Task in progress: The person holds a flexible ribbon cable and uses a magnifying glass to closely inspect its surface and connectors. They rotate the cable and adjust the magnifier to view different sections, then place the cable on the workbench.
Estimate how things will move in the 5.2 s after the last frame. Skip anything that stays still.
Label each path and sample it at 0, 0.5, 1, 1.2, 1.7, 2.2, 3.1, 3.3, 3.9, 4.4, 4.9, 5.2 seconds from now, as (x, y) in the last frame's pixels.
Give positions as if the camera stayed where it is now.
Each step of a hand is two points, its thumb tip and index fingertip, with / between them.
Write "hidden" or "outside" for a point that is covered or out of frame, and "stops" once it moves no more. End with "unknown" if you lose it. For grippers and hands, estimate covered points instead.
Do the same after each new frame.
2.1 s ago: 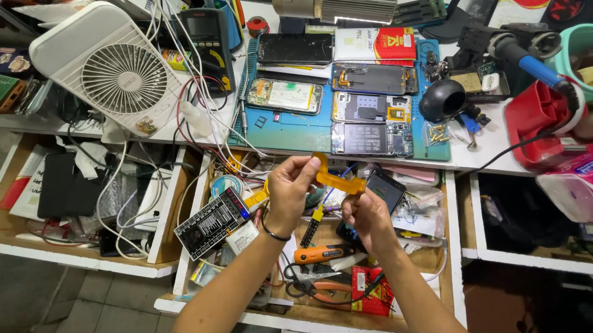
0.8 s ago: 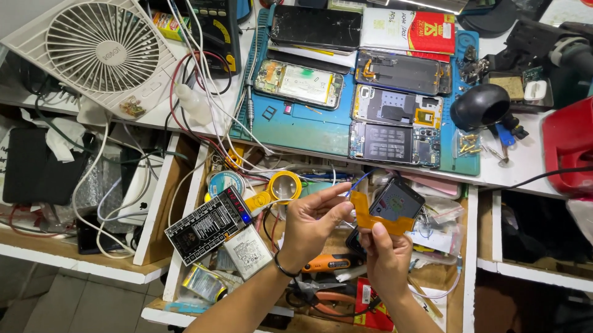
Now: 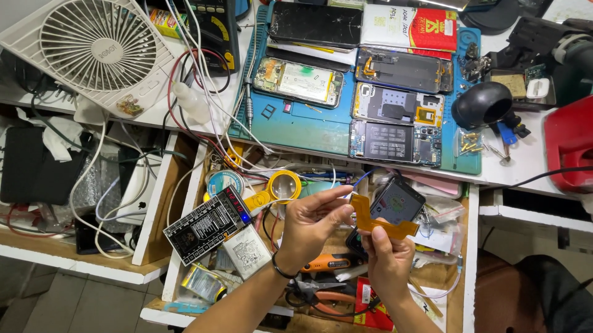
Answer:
orange flexible ribbon cable: (380, 226) (380, 226) (382, 227) (383, 226) (415, 222) (429, 222) (431, 225) (432, 227) (436, 228) (428, 228) (421, 225) (421, 226)
left hand: (351, 212)/(352, 189) (351, 210)/(353, 189) (353, 212)/(356, 192) (353, 212)/(356, 192) (339, 195)/(336, 187) (243, 216)/(220, 262) (280, 252)/(252, 297) (287, 247)/(262, 284) (287, 212)/(296, 185) (290, 193)/(298, 170) (279, 193)/(296, 177) (282, 188)/(294, 171)
right hand: (377, 231)/(367, 229) (378, 231)/(368, 231) (380, 232)/(369, 233) (383, 230)/(375, 254) (393, 207)/(380, 211) (405, 205)/(393, 210) (410, 206)/(398, 211) (412, 208)/(400, 211) (415, 209)/(404, 210) (407, 210)/(395, 211) (399, 209)/(389, 209) (400, 210)/(389, 208)

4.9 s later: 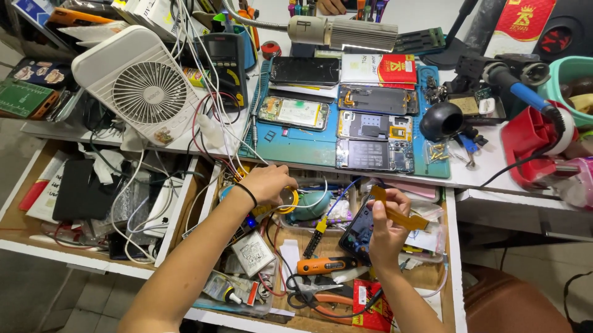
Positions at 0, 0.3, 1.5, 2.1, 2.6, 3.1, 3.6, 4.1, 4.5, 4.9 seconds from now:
orange flexible ribbon cable: (397, 216) (396, 217) (413, 176) (400, 166) (403, 158) (404, 168) (369, 182) (370, 176) (368, 178) (397, 172)
yellow magnifying glass: (284, 199) (281, 196) (317, 183) (311, 142) (323, 142) (332, 152) (304, 138) (307, 139) (306, 139) (288, 134)
left hand: (281, 203)/(295, 189) (282, 198)/(293, 183) (326, 169)/(338, 156) (317, 169)/(290, 109) (321, 180)/(297, 111) (326, 181)/(310, 121) (326, 164)/(316, 147) (326, 168)/(318, 145) (324, 165)/(317, 146) (301, 161)/(294, 114)
right hand: (377, 203)/(370, 206) (377, 203)/(369, 205) (392, 163)/(386, 184) (376, 155)/(368, 165) (381, 146)/(378, 170) (377, 157)/(367, 173) (348, 179)/(332, 181) (353, 174)/(338, 187) (352, 178)/(339, 188) (375, 166)/(360, 174)

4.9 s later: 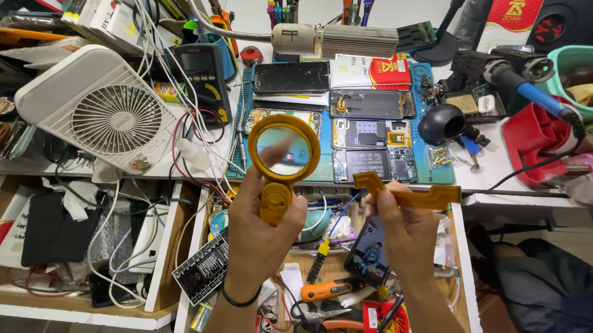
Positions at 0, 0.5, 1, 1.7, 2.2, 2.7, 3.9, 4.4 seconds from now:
orange flexible ribbon cable: (409, 198) (408, 196) (432, 208) (437, 212) (439, 212) (441, 213) (372, 224) (336, 216)
yellow magnifying glass: (282, 166) (290, 166) (362, 215) (368, 222) (369, 220) (368, 220) (295, 178) (315, 188)
left hand: (300, 198)/(287, 145) (302, 200)/(252, 141) (346, 245)/(334, 197) (348, 248)/(338, 203) (349, 247)/(340, 201) (348, 245)/(341, 203) (328, 211)/(303, 184) (329, 217)/(306, 197)
right hand: (383, 193)/(366, 200) (384, 190)/(367, 200) (393, 205)/(402, 244) (401, 206)/(390, 209) (401, 203)/(396, 208) (403, 203)/(400, 203) (350, 220)/(337, 224) (340, 218)/(336, 214)

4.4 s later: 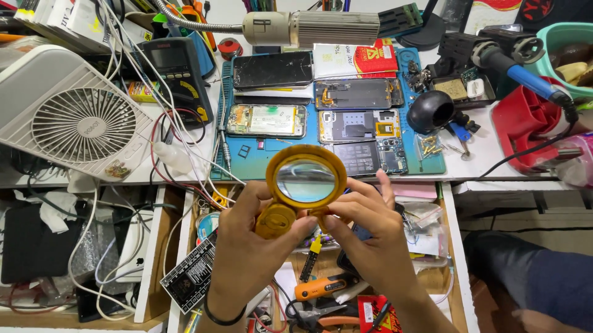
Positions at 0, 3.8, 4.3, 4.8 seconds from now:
orange flexible ribbon cable: (321, 218) (320, 191) (311, 194) (318, 212)
yellow magnifying glass: (297, 190) (266, 144) (253, 146) (259, 152)
left hand: (314, 220)/(288, 201) (290, 183)/(213, 127) (281, 181)/(204, 124) (282, 191)/(209, 125)

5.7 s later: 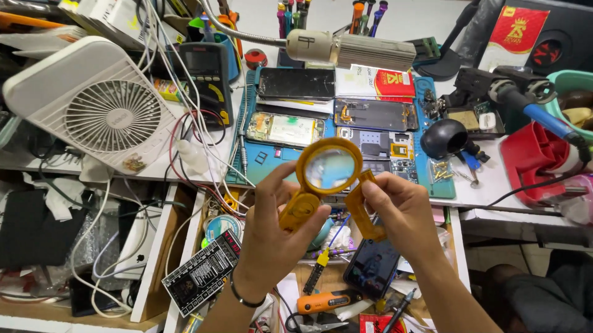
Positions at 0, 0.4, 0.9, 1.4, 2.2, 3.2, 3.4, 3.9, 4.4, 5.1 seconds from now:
orange flexible ribbon cable: (359, 211) (366, 183) (366, 181) (364, 179) (362, 181) stops
yellow magnifying glass: (320, 180) (352, 209) (351, 205) (349, 204) (348, 203) (349, 208) stops
left hand: (328, 212)/(297, 166) (344, 232)/(326, 191) (342, 234)/(324, 186) (341, 231)/(324, 187) (341, 232)/(321, 186) (342, 236)/(324, 190) stops
right hand: (365, 186)/(357, 198) (358, 209)/(360, 199) (365, 194)/(359, 194) (358, 195)/(357, 193) (363, 199)/(355, 194) (352, 207)/(356, 197) (350, 203)/(357, 199) (357, 199)/(357, 197) (353, 204)/(355, 195) (368, 197)/(355, 200)

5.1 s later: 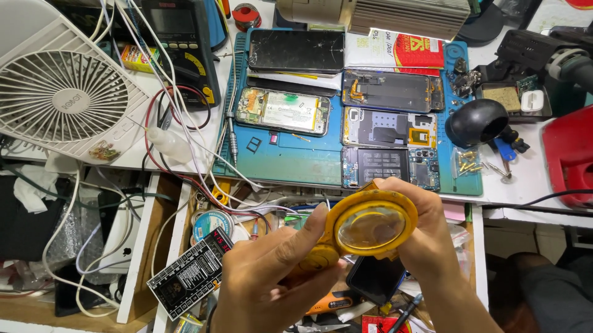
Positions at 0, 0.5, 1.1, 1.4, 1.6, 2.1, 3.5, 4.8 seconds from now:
orange flexible ribbon cable: (371, 187) (370, 186) (367, 185) (365, 186) (365, 186) (362, 186) hidden (425, 199)
yellow magnifying glass: (353, 233) (353, 235) (350, 233) (347, 230) (349, 233) (351, 234) (336, 228) (336, 250)
left hand: (342, 264)/(318, 215) (342, 266)/(317, 216) (340, 264)/(314, 214) (339, 264)/(315, 211) (341, 266)/(314, 216) (341, 267)/(315, 215) (335, 260)/(311, 214) (334, 289)/(311, 224)
right hand: (381, 218)/(363, 211) (370, 218)/(363, 201) (361, 216)/(356, 209) (372, 210)/(358, 199) (366, 213)/(358, 216) (357, 222)/(352, 200) (351, 224)/(337, 213) (394, 201)/(382, 217)

